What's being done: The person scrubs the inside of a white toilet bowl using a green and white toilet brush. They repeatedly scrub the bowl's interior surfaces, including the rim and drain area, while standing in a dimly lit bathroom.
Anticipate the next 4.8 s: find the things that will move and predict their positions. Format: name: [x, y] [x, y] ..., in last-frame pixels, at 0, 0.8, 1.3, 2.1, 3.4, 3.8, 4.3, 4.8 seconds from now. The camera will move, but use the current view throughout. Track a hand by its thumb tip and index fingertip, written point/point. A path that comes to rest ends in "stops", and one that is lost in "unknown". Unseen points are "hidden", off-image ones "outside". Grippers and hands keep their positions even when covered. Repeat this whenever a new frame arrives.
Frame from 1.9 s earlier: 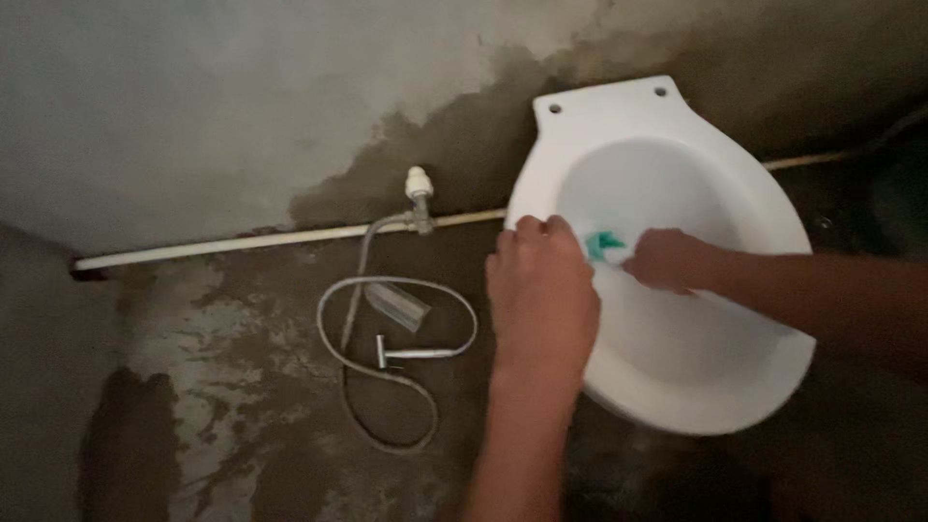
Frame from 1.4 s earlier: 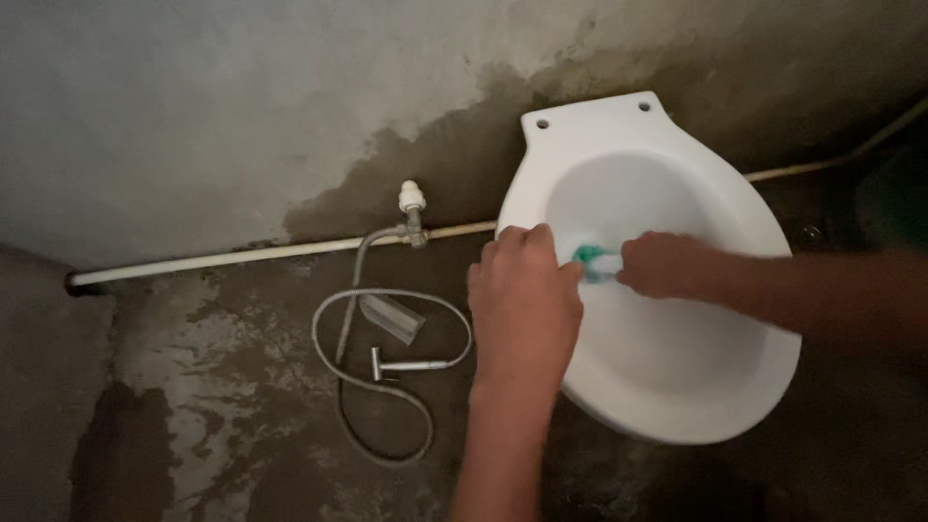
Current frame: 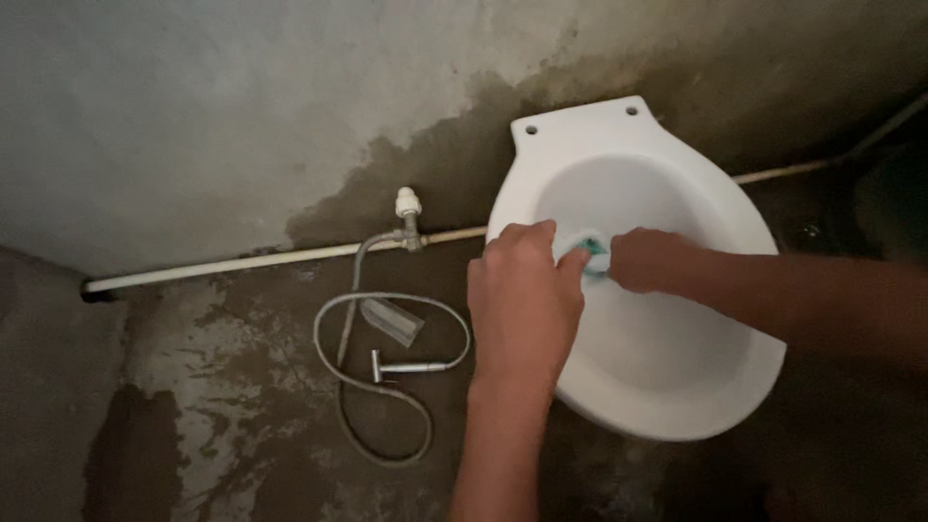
green and white toilet brush: [655, 264] [653, 257] [654, 237] [658, 250] [666, 235] [670, 230] [688, 205] [706, 201]
left hand: [581, 250]/[550, 223] [571, 265]/[545, 257] [565, 261]/[539, 257] [573, 259]/[548, 258] [578, 249]/[549, 246] [580, 247]/[552, 241] [584, 248]/[556, 249] [583, 256]/[548, 253]
right hand: [614, 268]/[631, 266] [613, 263]/[625, 255] [616, 257]/[632, 249] [622, 267]/[630, 259] [635, 254]/[642, 249] [632, 259]/[641, 249] [660, 228]/[661, 225] [691, 225]/[700, 215]

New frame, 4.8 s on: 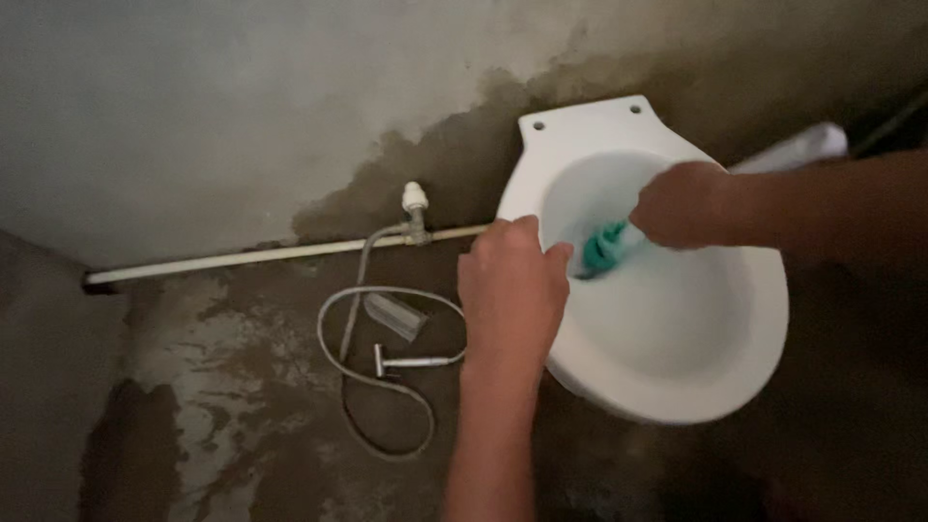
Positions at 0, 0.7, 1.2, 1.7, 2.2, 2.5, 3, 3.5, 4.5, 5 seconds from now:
green and white toilet brush: [690, 200] [711, 306] [656, 301] [615, 282] [633, 282] [656, 297] [634, 234] [656, 236] [591, 292] [510, 273]
left hand: [572, 248]/[538, 247] [578, 243]/[544, 224] [569, 255]/[536, 241] [562, 247]/[532, 238] [560, 248]/[532, 245] [558, 252]/[530, 243] [565, 246]/[539, 251] [578, 245]/[552, 243] [595, 276]/[602, 282] [526, 286]/[525, 274]
right hand: [676, 223]/[685, 213] [647, 279]/[658, 301] [621, 267]/[618, 292] [606, 253]/[593, 270] [603, 256]/[595, 275] [609, 296]/[609, 301] [619, 255]/[619, 249] [631, 260]/[619, 249] [602, 261]/[587, 272] [722, 152]/[710, 157]

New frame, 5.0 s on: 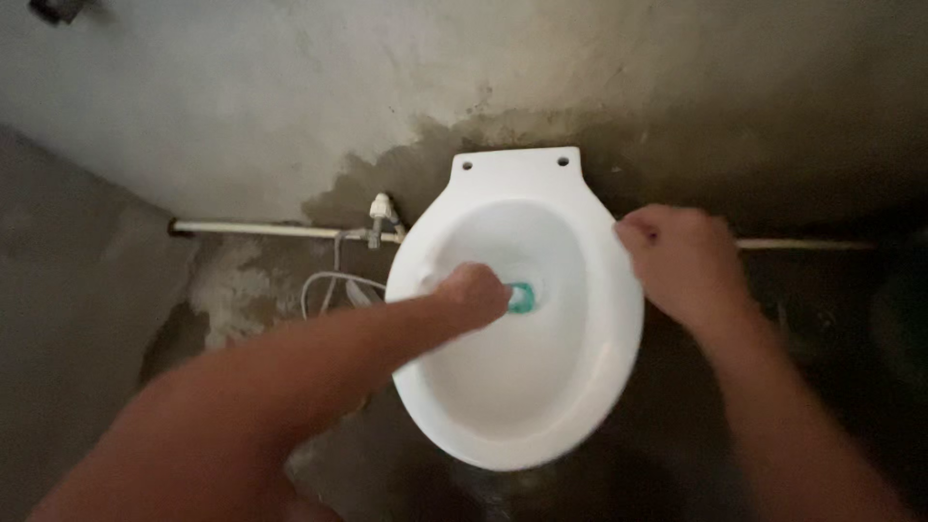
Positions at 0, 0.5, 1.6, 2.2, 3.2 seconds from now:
green and white toilet brush: [470, 291] [471, 311] [465, 325] [490, 354] [506, 352]
left hand: [480, 306]/[486, 295] [498, 323]/[495, 320] [491, 326]/[492, 319] [503, 340]/[495, 338] [518, 349]/[511, 348]
right hand: [619, 229]/[626, 229] [618, 253]/[625, 249] [611, 252]/[617, 245] [614, 249]/[620, 243] [604, 262]/[613, 258]

